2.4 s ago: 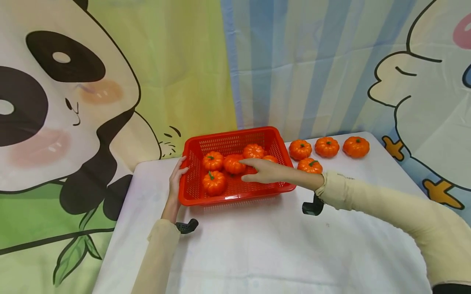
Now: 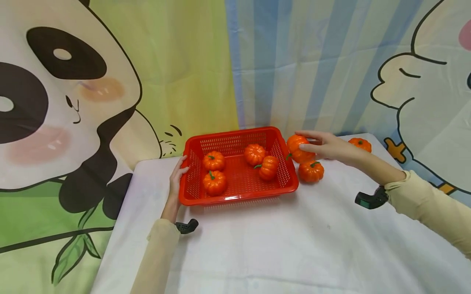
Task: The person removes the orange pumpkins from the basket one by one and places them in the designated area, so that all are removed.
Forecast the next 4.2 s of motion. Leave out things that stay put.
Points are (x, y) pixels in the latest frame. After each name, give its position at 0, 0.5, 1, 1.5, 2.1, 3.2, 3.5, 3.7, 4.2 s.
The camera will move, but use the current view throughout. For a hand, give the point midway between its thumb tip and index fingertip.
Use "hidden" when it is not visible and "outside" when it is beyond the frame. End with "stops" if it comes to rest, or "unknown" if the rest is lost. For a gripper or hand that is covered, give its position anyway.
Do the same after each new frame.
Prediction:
small orange pumpkin: (298, 146) (337, 150) (343, 150) (344, 153) (342, 156) (340, 162) (338, 166) stops
right hand: (296, 141) (334, 140) (341, 142) (340, 144) (340, 150) (342, 160) (338, 163) (337, 163) (337, 159)

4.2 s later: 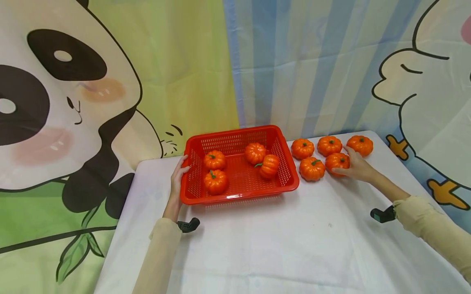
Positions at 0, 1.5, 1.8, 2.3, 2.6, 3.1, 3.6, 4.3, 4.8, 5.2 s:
small orange pumpkin: (255, 154) (255, 154) (255, 154) (255, 154) (255, 156) (255, 155) (251, 151) (269, 156) (320, 159) (332, 170)
right hand: (338, 157) (277, 171) (256, 163) (239, 149) (242, 153) (245, 156) (240, 150) (264, 156) (318, 159) (331, 166)

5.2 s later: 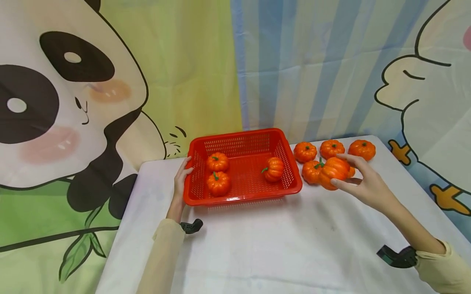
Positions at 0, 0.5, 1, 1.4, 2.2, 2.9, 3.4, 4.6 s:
small orange pumpkin: (335, 172) (370, 162) (379, 167) (375, 170) (371, 173) stops
right hand: (334, 169) (371, 161) (383, 165) (380, 170) (377, 171) (345, 168) (315, 188) (264, 206)

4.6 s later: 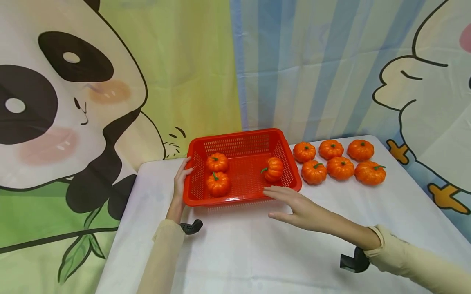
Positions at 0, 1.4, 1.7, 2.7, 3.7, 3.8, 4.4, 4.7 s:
small orange pumpkin: (219, 184) (215, 182) (215, 183) (242, 181) (314, 201) (319, 198) stops
right hand: (264, 206) (205, 184) (206, 186) (237, 179) (311, 198) (317, 194) (322, 192) (321, 193)

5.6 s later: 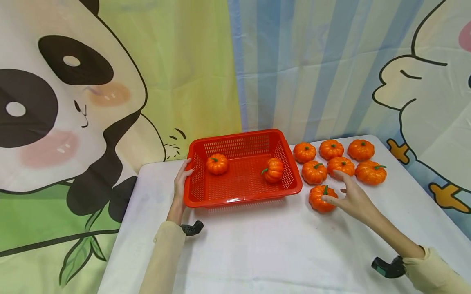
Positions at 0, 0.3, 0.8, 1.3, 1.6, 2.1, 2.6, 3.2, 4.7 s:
small orange pumpkin: (273, 170) (273, 170) (273, 170) (273, 170) (273, 170) (273, 170) (273, 170) (267, 165) (352, 179)
right hand: (327, 185) (322, 184) (312, 190) (287, 192) (272, 184) (260, 175) (256, 167) (261, 161) (353, 175)

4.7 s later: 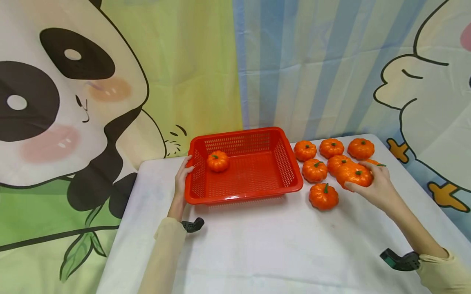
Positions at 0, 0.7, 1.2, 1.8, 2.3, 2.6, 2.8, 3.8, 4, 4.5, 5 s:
small orange pumpkin: (354, 176) (355, 189) stops
small orange pumpkin: (217, 161) (217, 161) (217, 161) (217, 161) (217, 161) (217, 161) (217, 161) (216, 162) (215, 162) (222, 153) (285, 165)
right hand: (353, 173) (355, 188) (357, 183) (346, 177) (310, 184) (275, 175) (238, 167) (208, 161) (207, 161) (214, 152) (278, 162)

